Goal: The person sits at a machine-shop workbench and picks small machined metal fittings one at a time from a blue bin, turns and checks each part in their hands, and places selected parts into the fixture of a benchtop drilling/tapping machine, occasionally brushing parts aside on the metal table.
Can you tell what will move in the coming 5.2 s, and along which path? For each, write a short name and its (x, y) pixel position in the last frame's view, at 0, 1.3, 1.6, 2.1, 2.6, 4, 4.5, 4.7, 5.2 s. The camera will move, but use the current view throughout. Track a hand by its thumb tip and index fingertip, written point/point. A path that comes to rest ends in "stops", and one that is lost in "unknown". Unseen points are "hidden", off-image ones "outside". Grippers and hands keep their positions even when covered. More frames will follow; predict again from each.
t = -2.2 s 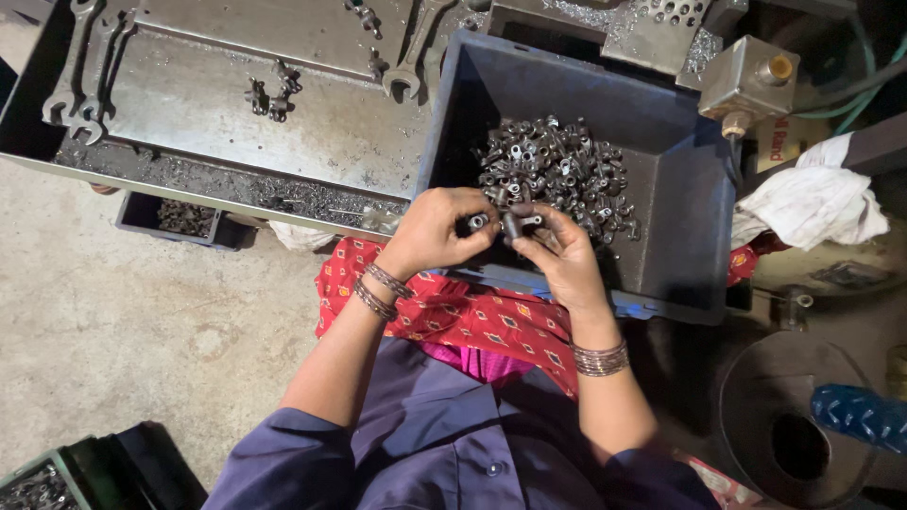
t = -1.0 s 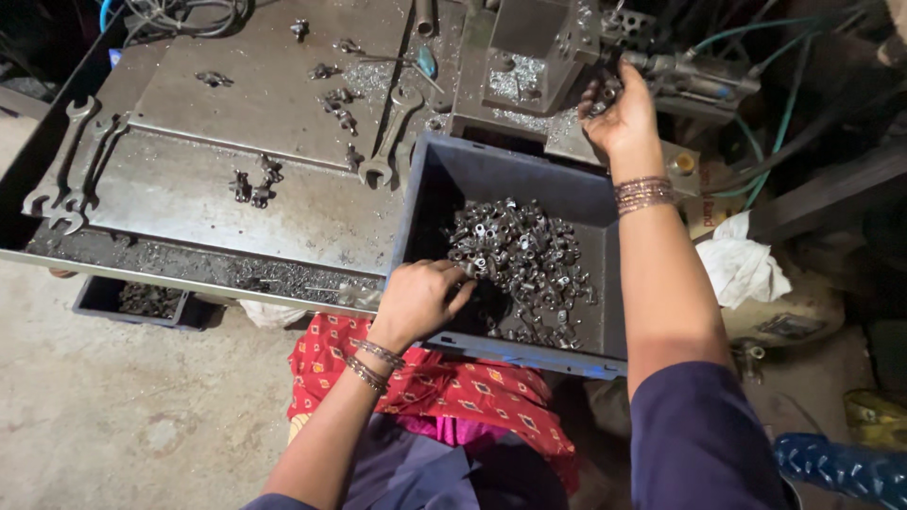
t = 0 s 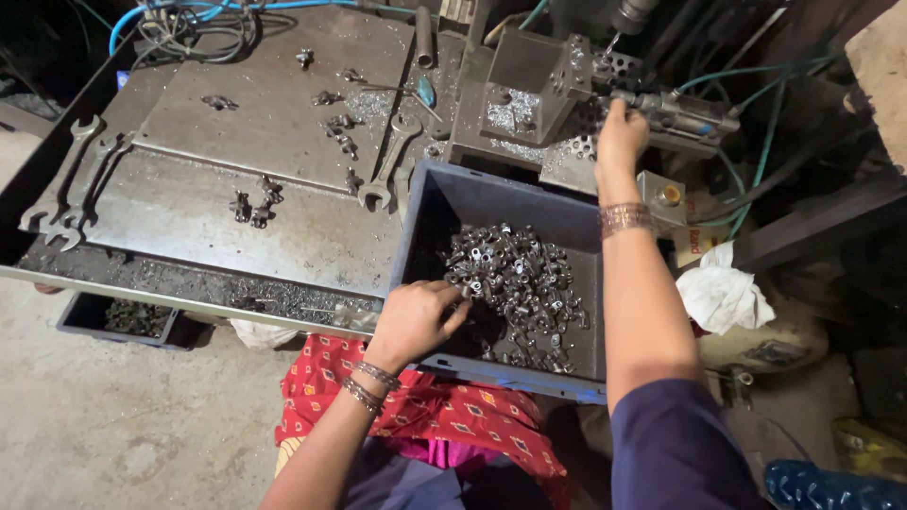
small dark metal fitting: hidden hidden hidden hidden hidden (464, 286) (472, 311) (469, 303) (478, 303)
left hand: (466, 307)/(452, 303) (466, 306)/(452, 304) (467, 306)/(453, 305) (467, 307)/(453, 304) (467, 307)/(451, 305) (467, 289)/(469, 272) (483, 313)/(481, 304) (478, 309)/(475, 293) (481, 313)/(479, 291)
right hand: (621, 90)/(608, 113) (600, 99)/(597, 86) (630, 137)/(634, 107) (686, 219)/(677, 197) (593, 267)/(583, 240) (474, 328)/(481, 308) (504, 304)/(502, 308) (494, 312)/(495, 309) (488, 320)/(485, 304)

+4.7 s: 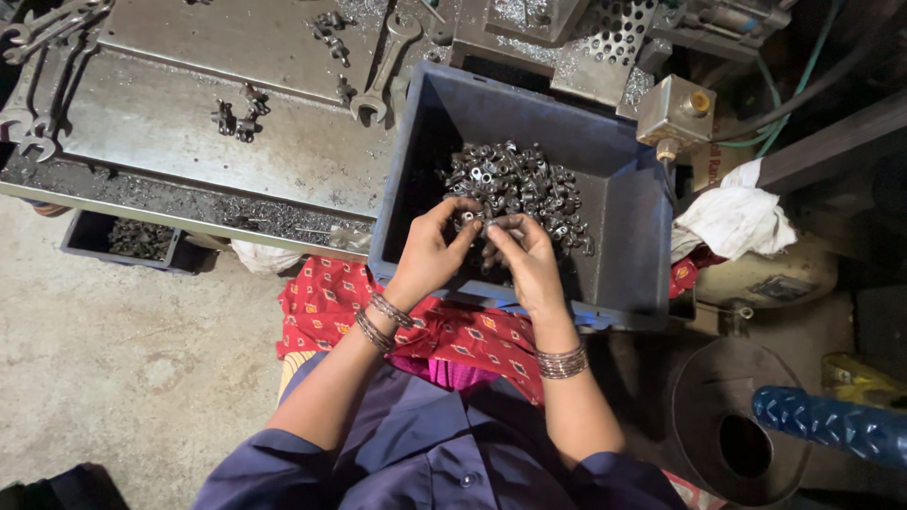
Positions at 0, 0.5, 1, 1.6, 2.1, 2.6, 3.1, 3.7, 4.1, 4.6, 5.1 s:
small dark metal fitting: outside outside outside outside outside outside (641, 32) hidden hidden hidden hidden
small dark metal fitting: (466, 218) (476, 220) (483, 226) (495, 229) (584, 113) (624, 10) (649, 16) outside outside outside hidden
left hand: (476, 226)/(474, 209) (479, 230)/(477, 207) (481, 235)/(479, 215) (449, 210)/(450, 199) (444, 228)/(439, 210) (444, 225)/(439, 207) (449, 230)/(442, 213) (450, 228)/(445, 213) (449, 230)/(442, 218) (447, 227)/(438, 217) (448, 192)/(462, 182)
right hand: (493, 231)/(495, 228) (487, 240)/(485, 224) (486, 243)/(484, 227) (484, 236)/(484, 226) (594, 83)/(587, 88) outside (649, 10)/outside outside (696, 121)/(706, 84) (702, 138)/(707, 97) (469, 266)/(470, 239)

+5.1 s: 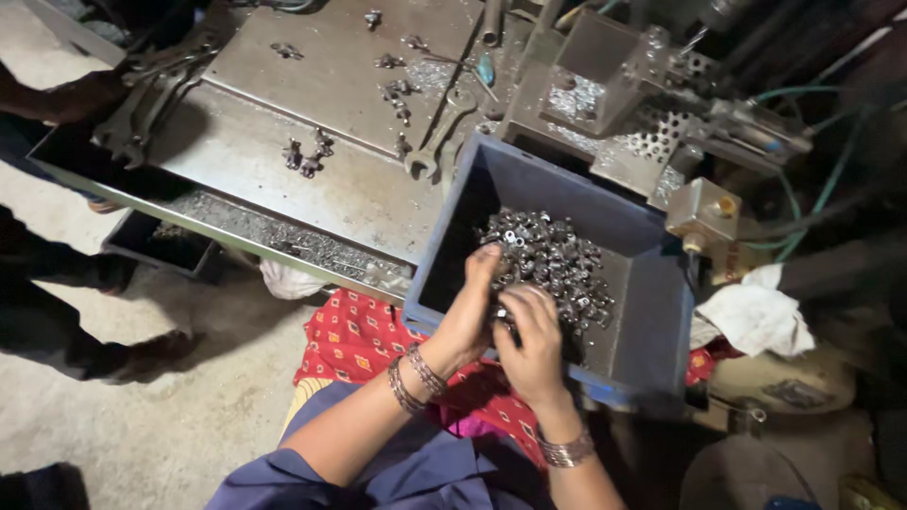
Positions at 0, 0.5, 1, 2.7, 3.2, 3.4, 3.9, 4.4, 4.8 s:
small metal fitting with eyelet: (502, 312) (537, 294) (535, 296) hidden hidden hidden (550, 323) (536, 289) (535, 292)
winged dark metal fitting: (286, 51) (286, 51) (286, 51) (286, 51) (286, 51) (286, 51) (332, 79) hidden hidden
stubby dark metal fitting: (373, 20) (373, 20) (373, 20) (373, 20) (382, 17) (372, 41) hidden hidden hidden
loose group of metal fittings: (398, 96) (398, 96) (398, 96) (398, 96) (398, 96) (398, 96) (398, 96) (375, 186) (385, 204)
small cluster of metal fittings: (308, 153) (306, 142) (331, 137) (318, 148) (318, 148) (318, 148) (318, 148) (317, 164) (345, 181)
left hand: (490, 250)/(503, 243) (347, 167)/(327, 141) (373, 149)/(360, 135) (432, 40)/(427, 26) (406, 31)/(390, 19) (394, 34)/(379, 50) (357, 76)/(348, 71) (385, 198)/(378, 163) (359, 181)/(336, 157)
right hand: (500, 322)/(504, 296) (534, 302)/(545, 289) (531, 307)/(543, 294) unknown

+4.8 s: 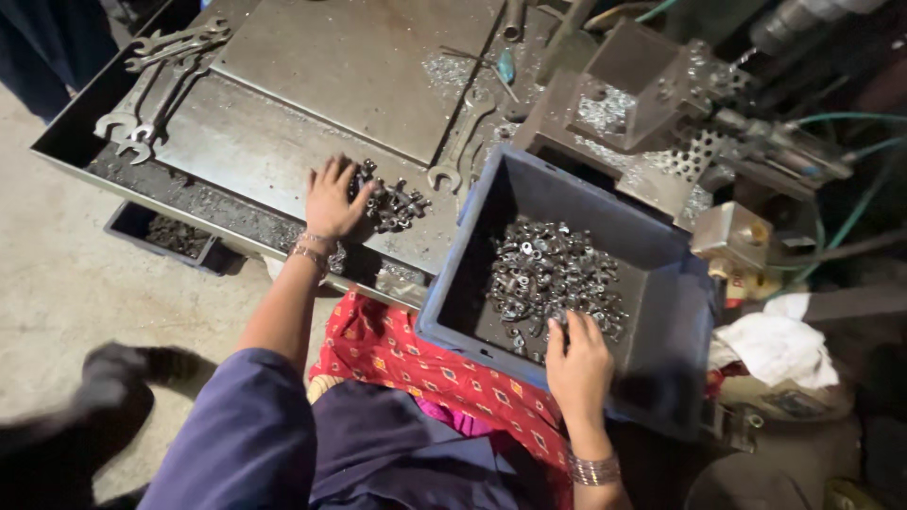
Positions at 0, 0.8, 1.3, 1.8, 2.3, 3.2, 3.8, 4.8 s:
small dark metal fitting: hidden (705, 113) (692, 145) (677, 201) hidden hidden hidden hidden
small metal fitting with eyelet: (558, 317) (675, 159) (686, 172) (698, 187) (711, 146) (714, 113) (705, 116) (705, 116)
small cluster of metal fittings: (360, 184) (381, 217) (381, 217) (381, 217) (381, 217) (381, 217) (381, 217) (373, 212)
left hand: (374, 185)/(350, 158) (494, 280)/(481, 246) (487, 280)/(475, 253) (483, 283)/(475, 258) (483, 283)/(476, 259) (485, 284)/(478, 259) (482, 286)/(475, 265) (395, 240)/(402, 221)
right hand: (554, 320)/(566, 310) (706, 125)/(684, 134) (710, 133)/(690, 151) (694, 195)/(690, 178) (721, 153)/(717, 147) (724, 116)/(717, 109) (747, 258)/(756, 233) (606, 330)/(603, 310)

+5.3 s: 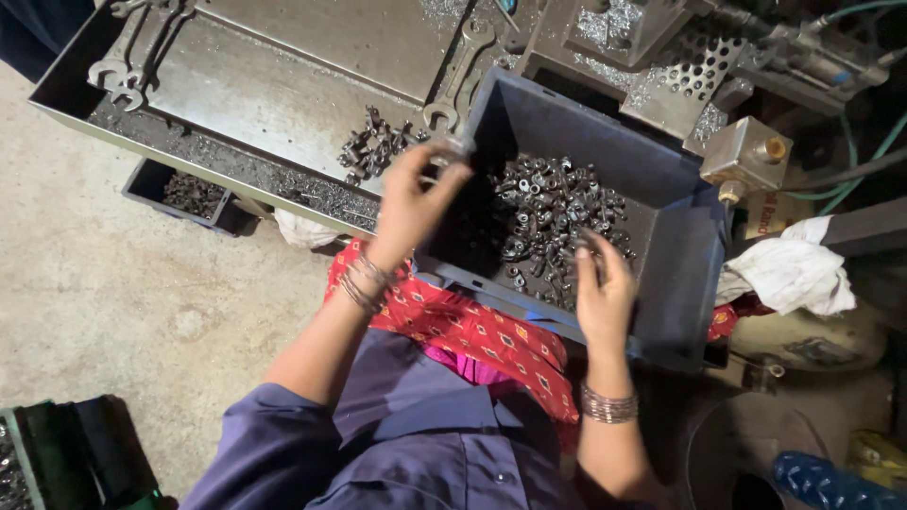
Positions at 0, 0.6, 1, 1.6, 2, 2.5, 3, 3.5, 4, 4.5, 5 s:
small metal fitting with eyelet: (719, 19) (719, 19) (719, 19) (719, 19) (719, 19) (719, 19) (719, 19) (722, 7) (740, 25) hidden hidden
left hand: (463, 174)/(453, 153) (386, 163)/(369, 142) (371, 167)/(371, 158) (459, 195)/(461, 189) (505, 242)/(494, 236) stops
right hand: (582, 246)/(584, 226) (572, 241)/(565, 239) (587, 245)/(579, 232) (579, 249)/(577, 226) (561, 253)/(559, 232) (609, 196)/(601, 188) (726, 57)/(716, 63) outside/(710, 15) (748, 15)/(738, 30) (728, 37)/(736, 20) (733, 6)/(730, 8)

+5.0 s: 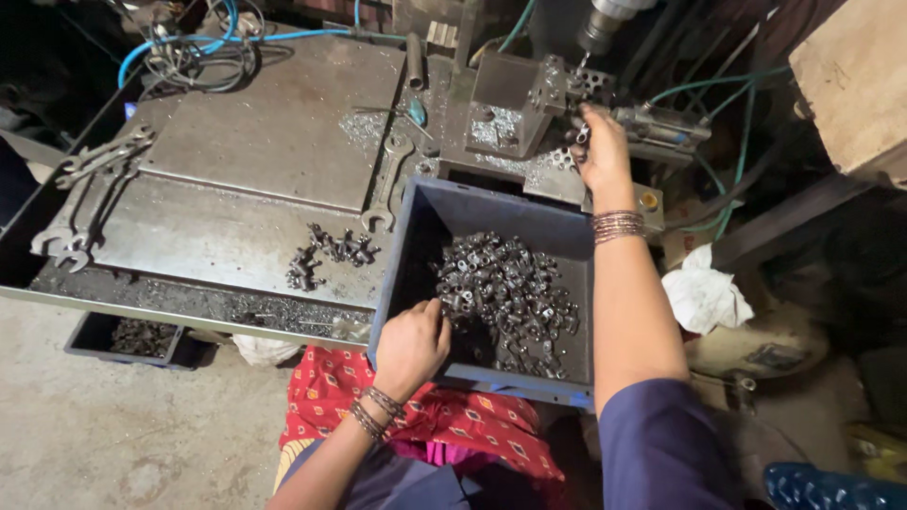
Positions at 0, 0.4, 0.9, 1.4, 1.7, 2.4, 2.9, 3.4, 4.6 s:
right hand: (583, 103)/(582, 105) (651, 221)/(655, 186) (645, 215)/(651, 195) (495, 316)/(490, 302) (504, 312)/(501, 304) (534, 296)/(528, 298) (525, 300)/(517, 297) (517, 305)/(513, 299) (506, 311)/(501, 300)

